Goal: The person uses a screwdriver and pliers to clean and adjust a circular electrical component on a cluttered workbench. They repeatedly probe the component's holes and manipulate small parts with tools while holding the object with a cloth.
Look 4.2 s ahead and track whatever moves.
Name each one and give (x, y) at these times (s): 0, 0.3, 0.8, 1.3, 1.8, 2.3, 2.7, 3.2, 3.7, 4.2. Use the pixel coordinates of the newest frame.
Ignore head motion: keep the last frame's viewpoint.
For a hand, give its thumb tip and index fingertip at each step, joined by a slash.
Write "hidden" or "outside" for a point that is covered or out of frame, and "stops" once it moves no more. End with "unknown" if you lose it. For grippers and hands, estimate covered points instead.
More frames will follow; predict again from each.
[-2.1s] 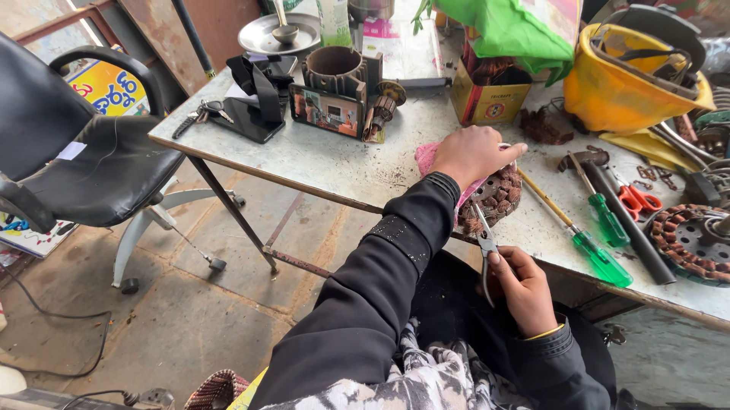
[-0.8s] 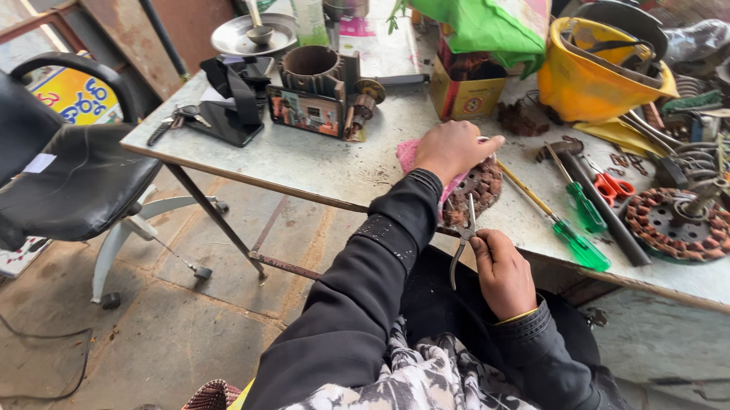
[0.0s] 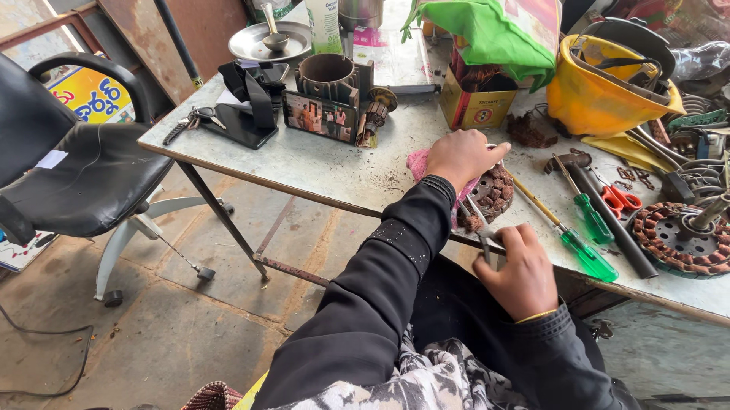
metal long-nose pliers: (485, 233) (505, 227) (505, 233) (509, 230) (497, 236) (488, 234) (484, 232) (487, 212) (482, 215) (504, 206)
round stator with dark, worn copper windings: (485, 194) (488, 192) (488, 195) (490, 195) (489, 198) (489, 199) (487, 194) (490, 183) (489, 183) (490, 176)
pink checked cloth: (429, 173) (431, 175) (432, 177) (432, 176) (437, 172) (449, 182) (446, 181) (447, 168) (453, 171) (447, 171)
left hand: (508, 147)/(481, 155) (501, 141)/(475, 154) (504, 142)/(477, 154) (505, 141)/(478, 156) (512, 148)/(485, 155) (518, 152)/(488, 158) (517, 151)/(488, 157) (516, 139)/(489, 145) (519, 139)/(494, 147) (499, 126)/(476, 142)
right hand: (481, 255)/(499, 236) (504, 244)/(513, 219) (497, 242)/(516, 247) (505, 244)/(512, 261) (492, 246)/(489, 262) (485, 248)/(476, 263) (484, 243)/(461, 253) (489, 223)/(470, 242) (479, 227)/(462, 240) (513, 218)/(497, 230)

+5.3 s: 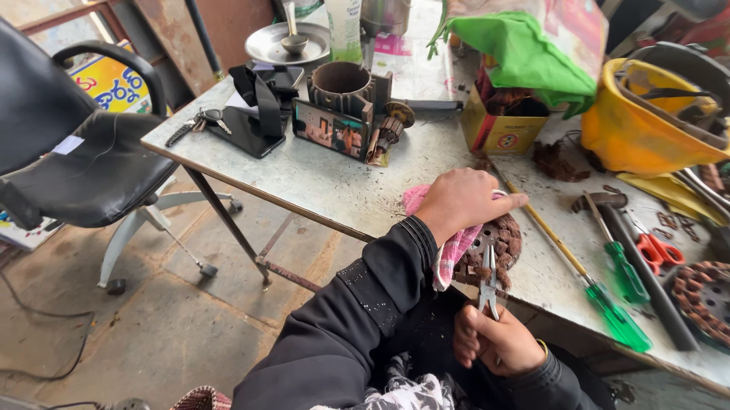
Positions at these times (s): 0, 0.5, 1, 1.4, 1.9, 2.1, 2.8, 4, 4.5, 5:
metal long-nose pliers: (488, 293) (518, 311) (556, 176) (551, 161) (541, 163) (590, 176) (600, 252) stops
round stator with dark, worn copper windings: (487, 244) (493, 245) (493, 248) (491, 248) (490, 247) (489, 248) (493, 254) stops
pink checked cloth: (449, 232) (456, 231) (450, 233) (452, 232) (449, 228) (450, 229) (456, 239) (459, 243) (466, 237) (466, 237)
small clump of copper wire: (493, 274) (527, 296) (548, 170) (527, 171) (507, 195) hidden hidden hidden hidden hidden
left hand: (526, 201)/(482, 202) (539, 205)/(502, 207) (536, 201)/(500, 202) (531, 202)/(502, 198) (523, 199)/(511, 171) (523, 197)/(502, 167) (528, 200)/(495, 200) (531, 200)/(494, 204) (548, 196)/(524, 189) (369, 234)/(374, 239)
right hand: (475, 311)/(480, 336) (521, 332)/(499, 342) (562, 185)/(563, 181) (557, 166)/(549, 138) (566, 174)/(553, 141) (604, 183)/(601, 166) (585, 288)/(596, 269) (494, 371)/(484, 355) (461, 318)/(464, 294) (484, 333)/(490, 325)

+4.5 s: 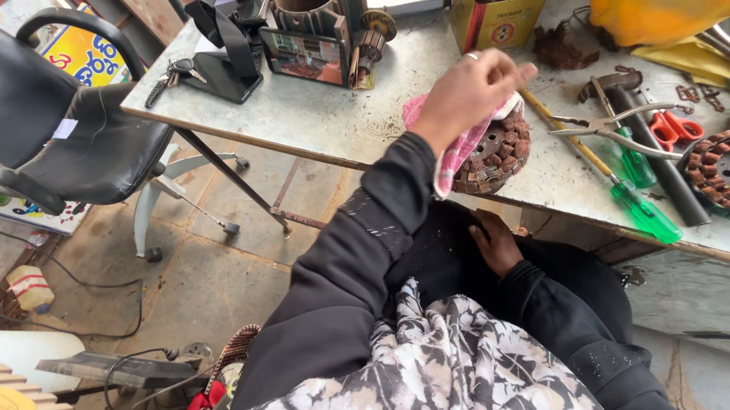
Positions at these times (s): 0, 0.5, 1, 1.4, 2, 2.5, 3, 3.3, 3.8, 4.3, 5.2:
round stator with dark, worn copper windings: (489, 148) (489, 148) (489, 148) (489, 148) (489, 148) (489, 148) (489, 148) (489, 148) (482, 146) (482, 148) (458, 133)
pink checked cloth: (457, 137) (457, 137) (457, 137) (457, 137) (457, 137) (457, 137) (457, 137) (457, 137) (451, 142) (449, 143) (452, 119)
long yellow-shafted screwdriver with green handle: (607, 172) (607, 172) (607, 172) (607, 172) (607, 172) (607, 172) (607, 172) (607, 172) (597, 168) (606, 215) (608, 289)
left hand: (531, 74)/(510, 75) (361, 151)/(367, 155) (402, 192)/(400, 185) (461, 270)/(467, 250) (474, 316)/(472, 297) (467, 281)/(468, 261) (477, 262)/(487, 256) (455, 92)/(451, 70) (495, 99)/(484, 88) (499, 94)/(465, 101) (464, 64)/(475, 88)
right hand: (460, 216)/(463, 195) (488, 230)/(494, 223) (546, 194)/(553, 198) (534, 204)/(534, 200) (507, 210)/(508, 202) (503, 205)/(503, 196) (495, 237)/(493, 225) (591, 224)/(594, 207) (605, 193)/(607, 163) (651, 253)/(634, 221) (658, 354)/(651, 309)

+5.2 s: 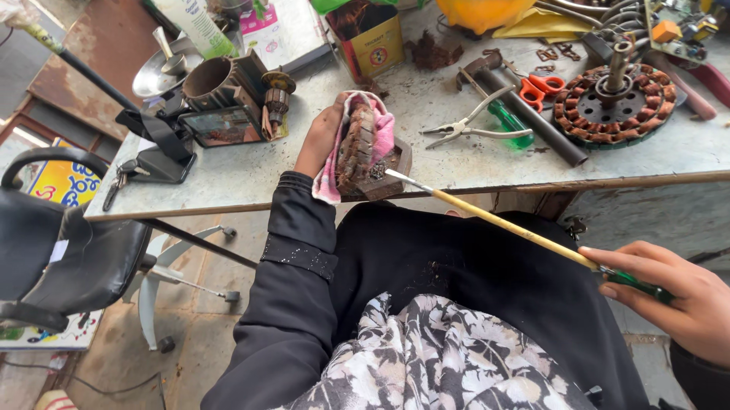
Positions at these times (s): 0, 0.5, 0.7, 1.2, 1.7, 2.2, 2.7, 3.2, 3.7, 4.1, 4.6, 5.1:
round stator with dark, worn copper windings: (358, 148) (383, 152) (383, 150) (387, 148) (387, 148) (371, 143) (351, 157) (338, 155) (340, 154) (378, 158) (386, 147) (390, 144)
pink checked cloth: (356, 137) (361, 150) (365, 147) (367, 146) (367, 148) (355, 140) (359, 137) (354, 146) (355, 147) (366, 134) (380, 121) (383, 119)
long yellow-shafted screwdriver with green handle: (547, 245) (558, 239) (566, 239) (588, 221) (580, 232) (573, 234) (509, 238) (493, 247) (509, 241) (571, 248) (572, 232) (586, 227)
left hand: (342, 89)/(367, 105) (373, 98)/(359, 115) (375, 98)/(362, 111) (377, 95)/(367, 112) (375, 96)/(364, 112) (352, 85)/(367, 110) (327, 100)/(359, 110) (330, 95)/(356, 116) (340, 95)/(360, 121) (387, 90)/(369, 120) (396, 83)/(386, 104) (397, 81)/(388, 101)
right hand: (608, 292)/(590, 251) (635, 299)/(613, 253) (649, 301)/(625, 256) (657, 276)/(636, 237) (658, 299)/(636, 254) (643, 301)/(626, 253) (568, 297)/(552, 253) (553, 301)/(531, 257) (568, 293)/(553, 255) (647, 312)/(627, 272) (648, 298)/(623, 257) (659, 287)/(636, 253)

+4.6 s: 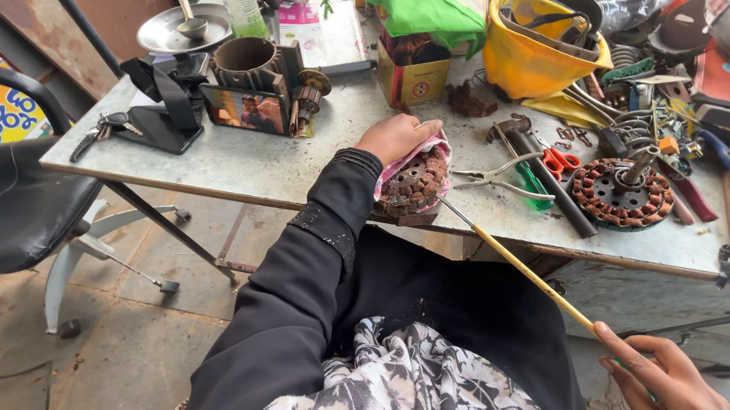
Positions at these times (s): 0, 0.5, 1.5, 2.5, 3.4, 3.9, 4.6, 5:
round stator with dark, worn copper windings: (412, 180) (416, 178) (425, 191) (428, 194) (427, 193) (428, 192) (427, 185) (428, 182)
pink checked cloth: (412, 155) (416, 153) (443, 161) (444, 163) (444, 162) (446, 161) (436, 158) (439, 151)
long yellow-shafted screwdriver with green handle: (558, 298) (564, 294) (579, 319) (639, 313) (562, 311) (578, 309) (502, 280) (536, 280)
left hand: (438, 125)/(416, 140) (439, 124)/(418, 138) (469, 138)/(442, 149) (471, 139)/(441, 151) (469, 139)/(442, 153) (469, 138)/(442, 153) (469, 133)/(439, 150) (464, 129)/(438, 140)
right hand: (612, 370)/(598, 330) (614, 360)/(602, 327) (635, 398)/(620, 355) (698, 376)/(700, 349) (621, 377)/(604, 351) (626, 366)/(635, 347) (510, 310)/(513, 283) (568, 337)/(566, 299)

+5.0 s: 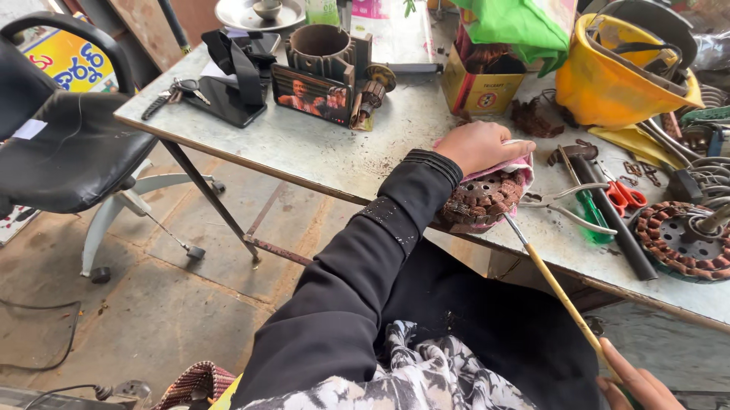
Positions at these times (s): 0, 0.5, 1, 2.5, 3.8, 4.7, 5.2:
long yellow-shafted screwdriver with green handle: (575, 315) (564, 328) (578, 346) (575, 338) (585, 340) (580, 335) (577, 332)
right hand: (601, 381)/(607, 342) (585, 380)/(587, 343) (610, 398)/(604, 355) outside/(605, 362) (604, 409)/(607, 356) (595, 399)/(600, 349) (600, 402)/(603, 349)

